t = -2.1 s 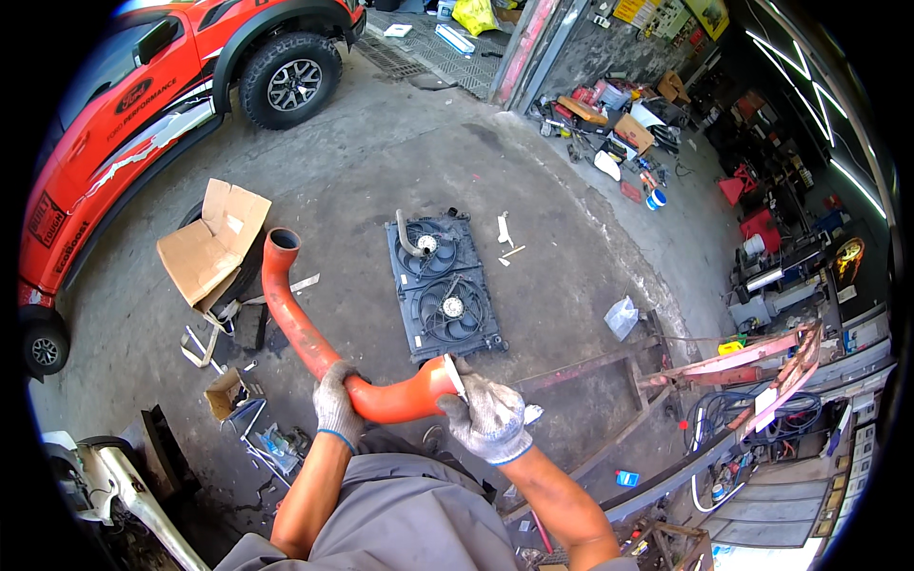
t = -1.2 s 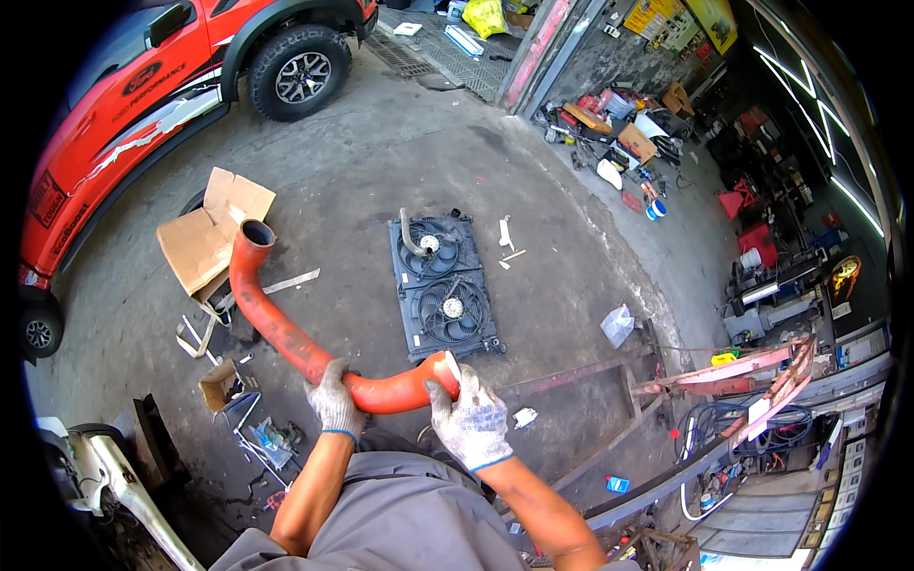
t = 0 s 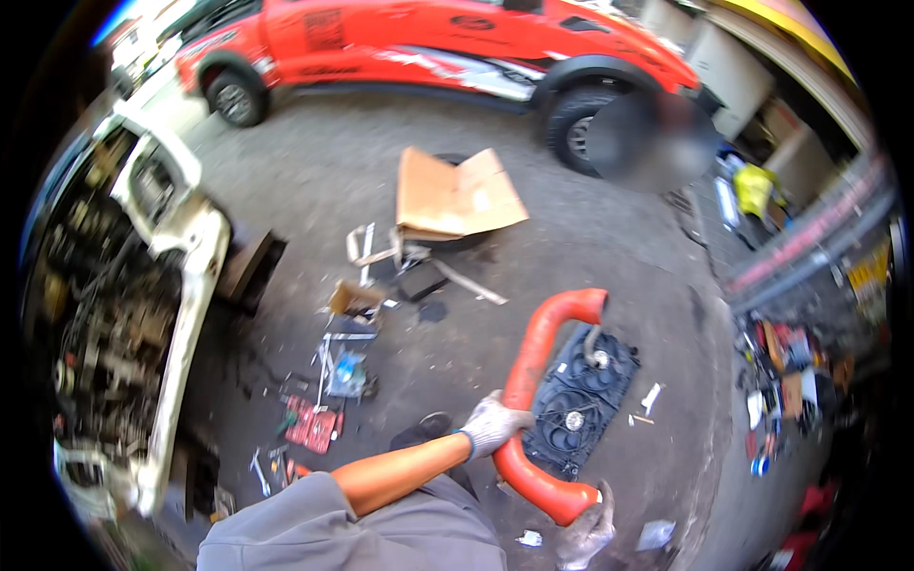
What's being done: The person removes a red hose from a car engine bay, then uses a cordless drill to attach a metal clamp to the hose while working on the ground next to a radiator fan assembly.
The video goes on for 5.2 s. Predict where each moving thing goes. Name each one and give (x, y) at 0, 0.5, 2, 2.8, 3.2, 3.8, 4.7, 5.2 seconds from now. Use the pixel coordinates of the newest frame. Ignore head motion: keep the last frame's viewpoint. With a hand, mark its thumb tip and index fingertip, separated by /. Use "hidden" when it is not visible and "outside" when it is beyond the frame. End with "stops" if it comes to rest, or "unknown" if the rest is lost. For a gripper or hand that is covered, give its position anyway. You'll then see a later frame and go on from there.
red curved hose: (520, 388) (447, 441) (461, 392) stops
green cordless drill: hidden (266, 436) (278, 418) (279, 436) (295, 457) (297, 450) stops
metal hose clamp: hidden hidden hidden (339, 436) (317, 422) stops
small black-handled ratchet: hidden hidden (328, 416) (328, 416) (330, 414) (334, 410) (354, 414) (354, 414)
left hand: (528, 420)/(511, 409) (435, 468)/(424, 470) (303, 437)/(288, 419) (306, 432)/(293, 420) (307, 461)/(313, 456) (319, 451)/(308, 450) (327, 454)/(328, 446) (336, 455)/(339, 454)
right hand: (590, 499)/(594, 485) (531, 501)/(526, 494) (358, 447)/(357, 445) (335, 436)/(338, 433) (315, 421)/(316, 412) (328, 414)/(330, 409) (347, 457)/(345, 456) (352, 465)/(350, 461)

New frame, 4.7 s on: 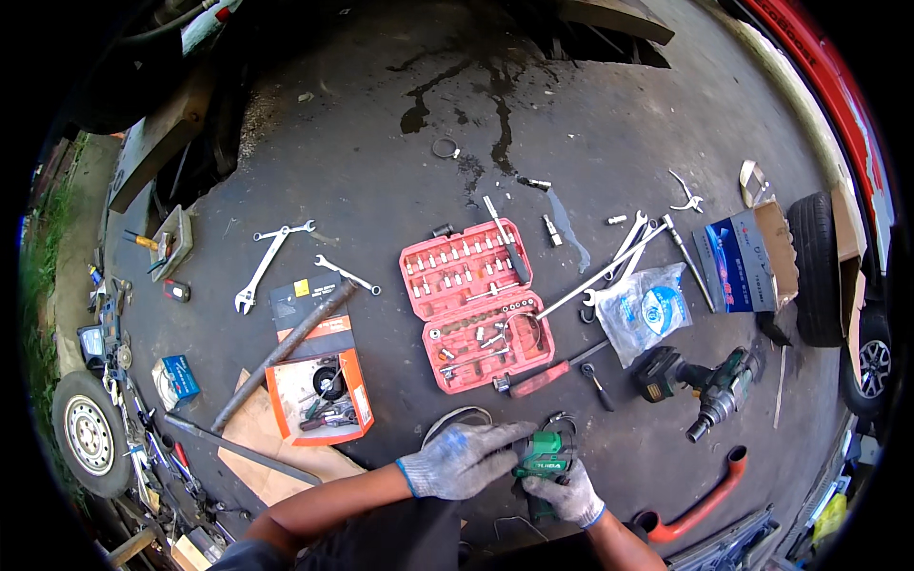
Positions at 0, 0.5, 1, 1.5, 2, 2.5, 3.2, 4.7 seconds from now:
green cordless drill: (541, 463) (535, 483) (554, 475) (555, 467) (557, 475) (568, 477) (584, 480) (596, 482)
metal hose clamp: (524, 335) (524, 335) (524, 335) (524, 335) (524, 335) (524, 335) (481, 380) (501, 432)
small steel socket: hidden hidden hidden (476, 401) (490, 432) (502, 427) (521, 415) (528, 414)
left hand: (511, 454)/(529, 429) (502, 446)/(505, 445) (443, 365)/(446, 351) (477, 408)/(479, 402) (483, 431)/(491, 426) (523, 360)/(506, 340) (482, 368)/(500, 359) (519, 403)/(522, 407)
right hand: (525, 482)/(519, 467) (515, 505)/(511, 481) (532, 487)/(530, 467) (529, 482)/(527, 464) (525, 493)/(526, 468) (536, 498)/(539, 470) (543, 498)/(555, 463) (572, 496)/(560, 467)

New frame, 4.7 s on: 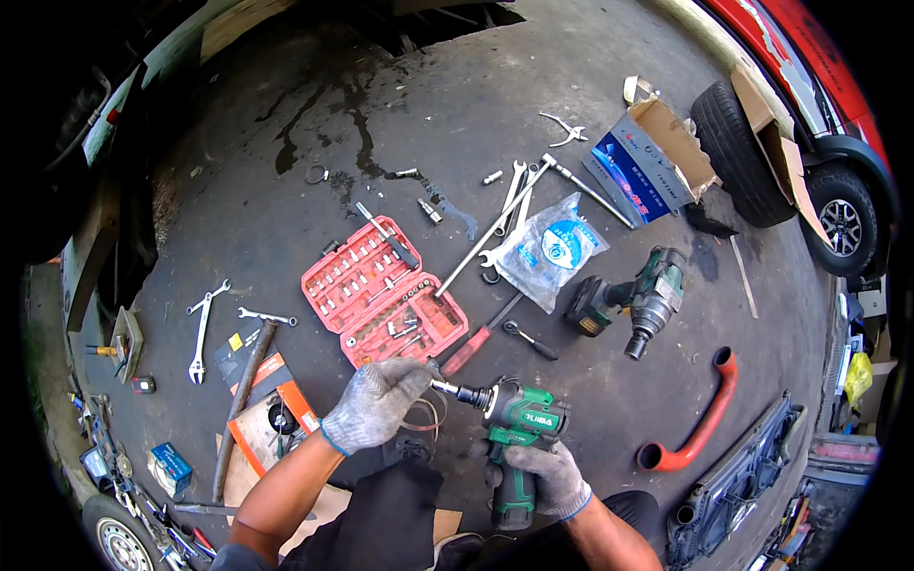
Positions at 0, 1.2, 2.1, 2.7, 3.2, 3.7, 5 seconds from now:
green cordless drill: (521, 431) (715, 515) (628, 524) (709, 544) stops
metal hose clamp: (421, 410) (610, 444) (699, 539) (680, 520) (685, 518) (683, 515) (695, 500)
small steel socket: (441, 385) (668, 464) (623, 484) (641, 496) (658, 507) (658, 507) hidden
left hand: (424, 377)/(434, 380) (622, 410)/(614, 424) (698, 536)/(689, 534) (663, 536)/(681, 521) (656, 472)/(665, 437) (700, 457)/(708, 434) (680, 472)/(671, 478)
right hand: (510, 454)/(493, 427) (681, 518)/(673, 513) (605, 523)/(618, 505) (676, 521)/(668, 515) (681, 525)/(681, 522) (681, 520)/(678, 514) (693, 501)/(694, 498)

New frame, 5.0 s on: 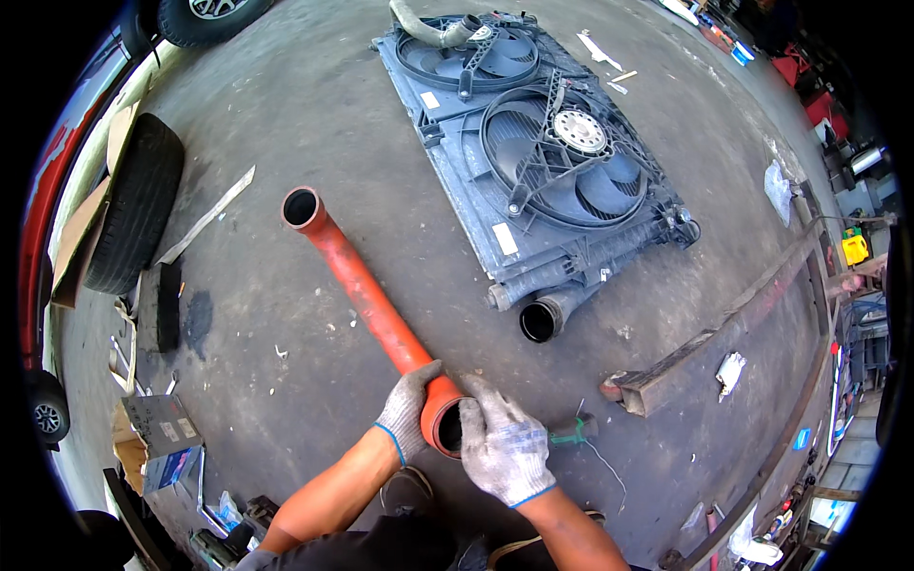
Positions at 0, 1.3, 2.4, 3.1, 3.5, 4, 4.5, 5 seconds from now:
red curved hose: (374, 307) (375, 301) (367, 306) (351, 304) (355, 312) (346, 289) (335, 265) (342, 299)
metal hose clamp: (454, 425) (490, 362) (500, 347) (425, 354) (437, 348) (424, 327) (376, 335) (404, 368)
left hand: (441, 361)/(453, 377) (439, 375)/(409, 353) (492, 370)/(481, 311) (456, 390)/(413, 311) (453, 372)/(423, 306) (447, 350)/(402, 277) (406, 371)/(365, 301) (420, 396)/(399, 327)
right hand: (470, 403)/(472, 379) (469, 384)/(493, 341) (465, 376)/(518, 331) (451, 388)/(454, 356) (447, 394)/(456, 354) (422, 409)/(452, 346) (400, 393)/(428, 317) (427, 378)/(436, 386)

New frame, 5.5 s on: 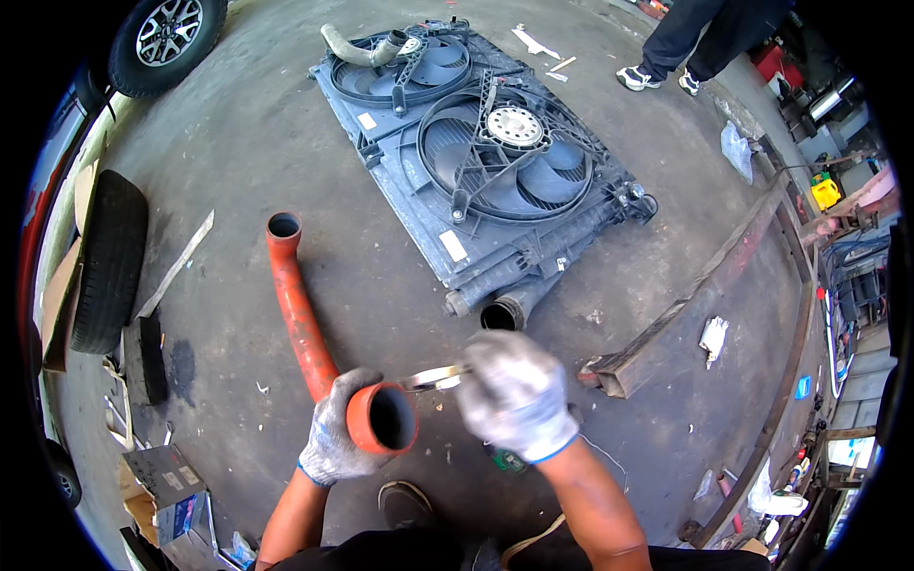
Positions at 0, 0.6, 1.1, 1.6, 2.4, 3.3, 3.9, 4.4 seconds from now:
metal hose clamp: (434, 378) (410, 395) (409, 392) (424, 380) (409, 372) (417, 384) (417, 387) (440, 380)
left hand: (397, 443)/(371, 376) (417, 436)/(389, 364) (425, 414)/(405, 357) (439, 393)/(415, 350) (427, 391)/(400, 338) (422, 405)/(404, 374) (419, 410)/(403, 386) (439, 402)/(421, 362)
right hand: (470, 369)/(468, 362) (433, 418)/(420, 371) (408, 424)/(416, 392) (420, 403)/(430, 387) (425, 403)/(428, 367) (391, 385)/(424, 360) (396, 394)/(423, 364) (437, 399)/(461, 366)

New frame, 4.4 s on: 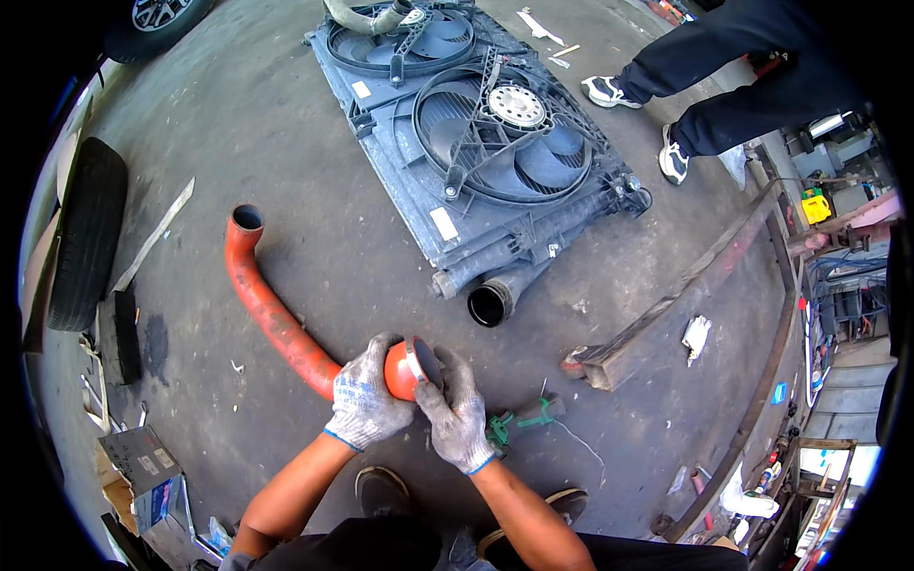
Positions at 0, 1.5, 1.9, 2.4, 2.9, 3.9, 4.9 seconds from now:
red curved hose: (301, 353) (296, 343) (297, 347) (288, 334) (294, 342) (294, 351) (289, 382)
metal hose clamp: (417, 365) (406, 365) (410, 366) (406, 355) (429, 331) (432, 336) (420, 337)
left hand: (416, 388)/(398, 345) (419, 383)/(390, 327) (426, 381)/(401, 324) (415, 398)/(387, 315) (423, 374)/(413, 294) (428, 377)/(418, 310) (437, 363)/(408, 315)
right hand: (414, 386)/(438, 350) (435, 383)/(440, 354) (436, 392)/(442, 361) (434, 376)/(438, 340) (441, 362)/(445, 343) (446, 365)/(453, 362) (424, 364)/(441, 345)

